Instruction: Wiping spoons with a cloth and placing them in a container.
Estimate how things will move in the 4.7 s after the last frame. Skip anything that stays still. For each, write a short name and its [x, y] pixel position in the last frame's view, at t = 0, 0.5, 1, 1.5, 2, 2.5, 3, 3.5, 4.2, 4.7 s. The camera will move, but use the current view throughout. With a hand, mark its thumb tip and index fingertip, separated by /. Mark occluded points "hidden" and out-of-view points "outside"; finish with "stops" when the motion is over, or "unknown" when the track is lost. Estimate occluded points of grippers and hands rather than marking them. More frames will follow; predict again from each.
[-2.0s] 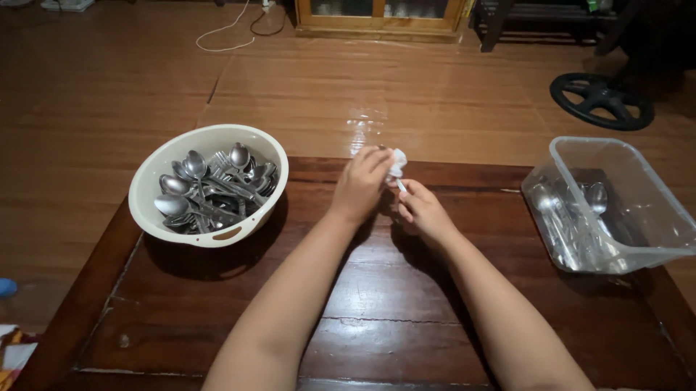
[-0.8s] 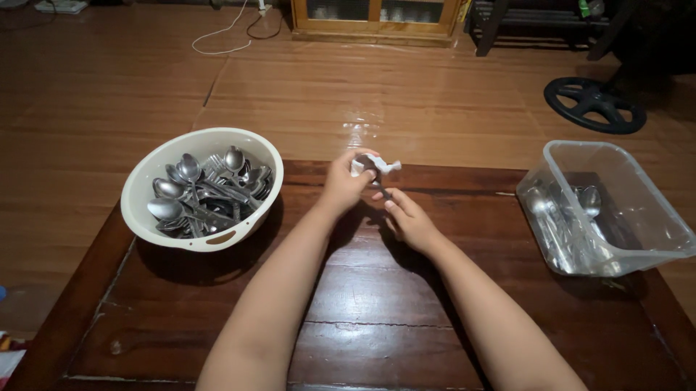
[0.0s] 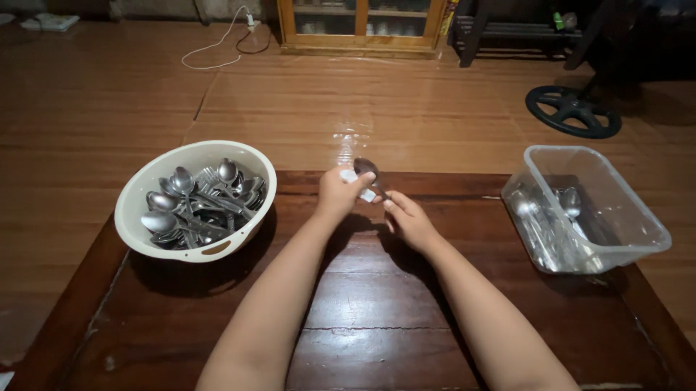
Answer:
white wiping cloth: [359, 186] [355, 178] [492, 211] [559, 218] [288, 168] [166, 174] [148, 170] [142, 169] [345, 154] [351, 155]
metal spoon: [377, 187] [546, 117] [551, 214] hidden hidden hidden hidden hidden hidden hidden
metal spoon: hidden hidden hidden hidden hidden hidden hidden [220, 154] [417, 187] [410, 182]
left hand: [374, 176]/[362, 178] [367, 177]/[364, 169] [511, 212]/[511, 203] [560, 216]/[560, 214] [288, 159]/[295, 155] [183, 174]/[168, 176] [156, 168]/[155, 169] [157, 158]/[145, 163] [349, 153]/[342, 139] [347, 164]/[340, 152]
right hand: [387, 201]/[375, 198] [527, 144]/[522, 126] [549, 229]/[548, 217] [579, 227]/[582, 225] [587, 164]/[593, 160] [265, 189]/[262, 181] [238, 195]/[243, 193] [240, 146]/[239, 137] [453, 177]/[434, 177] [445, 177]/[426, 177]

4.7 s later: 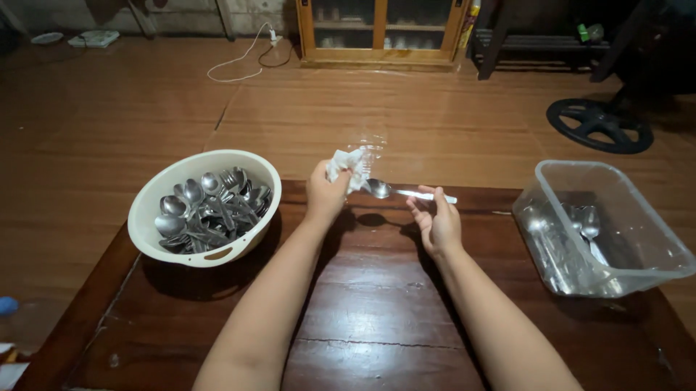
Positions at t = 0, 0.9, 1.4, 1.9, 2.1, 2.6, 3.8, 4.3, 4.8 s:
white wiping cloth: [349, 166] [385, 177] [367, 165] [377, 188] [376, 188] [377, 184] [358, 181] [371, 203] [378, 190]
metal spoon: [407, 193] [412, 193] [407, 188] [398, 190] [390, 192] [396, 207] [393, 186] [405, 189] [404, 198]
left hand: [345, 175]/[339, 163] [388, 191]/[396, 178] [365, 181]/[376, 163] [372, 179]/[371, 172] [381, 186]/[374, 174] [386, 195]/[387, 200] [367, 187]/[361, 167] [379, 194]/[370, 189] [385, 199]/[392, 182]
right hand: [442, 189]/[423, 188] [440, 191]/[424, 187] [438, 190]/[424, 185] [427, 191]/[415, 186] [418, 200]/[411, 192] [403, 215]/[403, 209] [401, 204]/[395, 192] [430, 189]/[429, 180] [440, 194]/[416, 189]

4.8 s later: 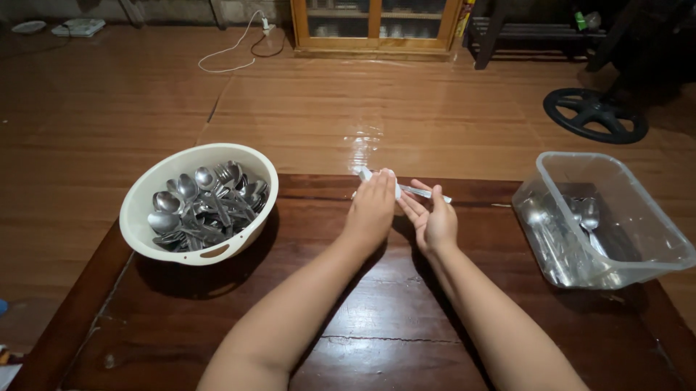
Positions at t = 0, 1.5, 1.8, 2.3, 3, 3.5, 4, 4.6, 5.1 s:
white wiping cloth: [381, 180] [375, 180] [365, 178] [375, 174] [397, 176] [377, 169] [362, 176] [362, 173] [360, 168]
metal spoon: [407, 189] [386, 179] [385, 171] [380, 184] [379, 178] [388, 174] [384, 180] stops
left hand: [388, 190]/[395, 173] [374, 169]/[373, 157] [371, 161]/[365, 151] [372, 175]/[381, 175] [396, 188]/[409, 175] [383, 181]/[395, 168] [361, 171]/[365, 173] [379, 183]/[388, 170] [376, 183]/[385, 163]
right hand: [443, 184]/[419, 180] [424, 180]/[412, 178] [410, 184]/[409, 177] [396, 195]/[390, 181] [428, 183]/[416, 183] [436, 179]/[424, 182] [435, 178]/[422, 174] [430, 187]/[423, 172] [431, 189]/[424, 173]

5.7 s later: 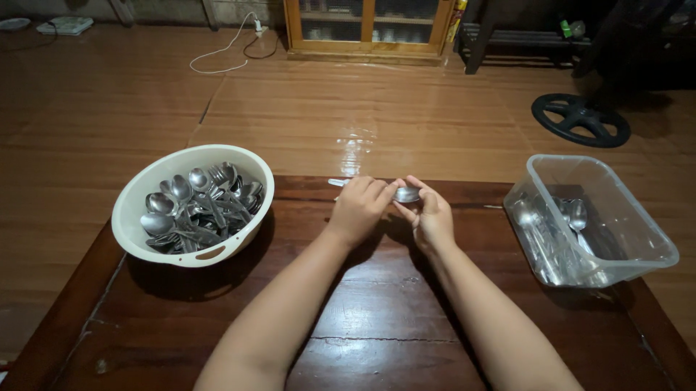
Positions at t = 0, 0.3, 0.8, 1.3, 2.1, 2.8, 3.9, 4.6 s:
white wiping cloth: [339, 198] [346, 192] [357, 183] [368, 174] [381, 182] [375, 185] [366, 191] [418, 202]
metal spoon: [375, 188] [392, 186] [415, 189] [392, 197] [391, 202] [382, 200] [386, 203] [551, 144]
left hand: [392, 189]/[395, 182] [376, 184]/[379, 176] [393, 197]/[397, 188] [367, 181]/[370, 168] [385, 195]/[389, 189] [375, 178]/[375, 172] [384, 186]/[369, 196] [431, 201]/[433, 200]
right hand: [425, 191]/[414, 177] [441, 185]/[432, 170] [416, 186]/[408, 183] [397, 202]/[387, 195] [394, 208]/[383, 203] [389, 211]/[380, 200] [391, 213]/[379, 206] [543, 162]/[550, 140]

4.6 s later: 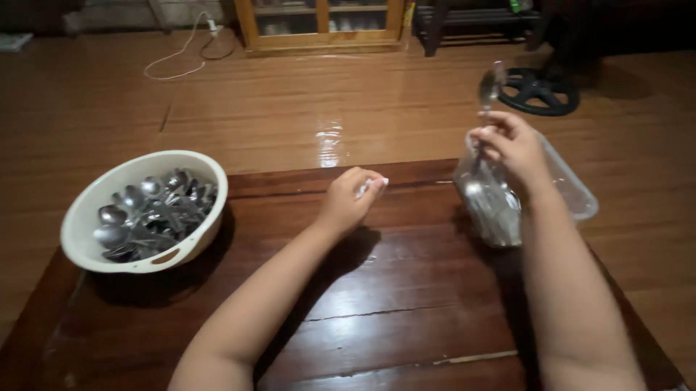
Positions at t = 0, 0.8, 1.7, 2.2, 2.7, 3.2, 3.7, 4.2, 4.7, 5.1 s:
white wiping cloth: [370, 185] [484, 169] [157, 183] [144, 181] [139, 178] [116, 165] [298, 158] [330, 154] [335, 159] [335, 156]
metal spoon: [164, 202] [164, 202] hidden hidden hidden [203, 136] [387, 160] [359, 169] [359, 169] [360, 163]
left hand: [381, 182]/[383, 181] [514, 179]/[477, 147] [149, 194]/[153, 177] [130, 186]/[131, 170] [135, 182]/[136, 169] [123, 167]/[116, 155] [306, 159]/[303, 147] [327, 164]/[333, 150] [336, 171]/[338, 154] [334, 173]/[343, 156]
right hand: [480, 134]/[484, 113] [498, 198]/[490, 199] [302, 179]/[296, 162] [184, 210]/[198, 198] [190, 201]/[197, 198] [222, 125]/[226, 108] [413, 162]/[400, 157] [385, 166]/[371, 162] [384, 165]/[372, 158] [386, 161]/[371, 155]

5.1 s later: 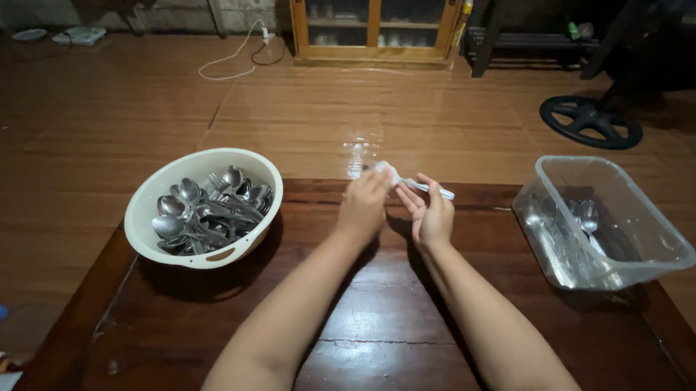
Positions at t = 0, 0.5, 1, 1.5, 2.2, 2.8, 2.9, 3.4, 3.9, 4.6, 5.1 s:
white wiping cloth: [386, 173] [361, 162] [380, 185] [386, 178] [360, 173] [368, 171] [374, 180] [396, 184] [397, 180] [362, 190] [370, 187]
metal spoon: [409, 182] [419, 175] [403, 183] [403, 190] [407, 184] [380, 167] [382, 184] [373, 178] [377, 178] [384, 183] [378, 184]
left hand: [383, 190]/[393, 174] [362, 175]/[369, 162] [379, 185]/[383, 173] [387, 190]/[397, 178] [357, 183]/[366, 165] [381, 175]/[377, 162] [380, 187]/[382, 169] [386, 202]/[402, 183] [388, 191]/[397, 176] [360, 181]/[365, 176] [377, 182]/[377, 180]
right hand: [436, 183]/[421, 175] [452, 177]/[437, 171] [437, 180]/[420, 178] [425, 191]/[417, 187] [435, 188]/[427, 183] [413, 187]/[409, 183] [404, 185]/[393, 177] [409, 190]/[406, 186] [415, 192]/[414, 189] [418, 196]/[413, 179] [416, 190]/[415, 177]

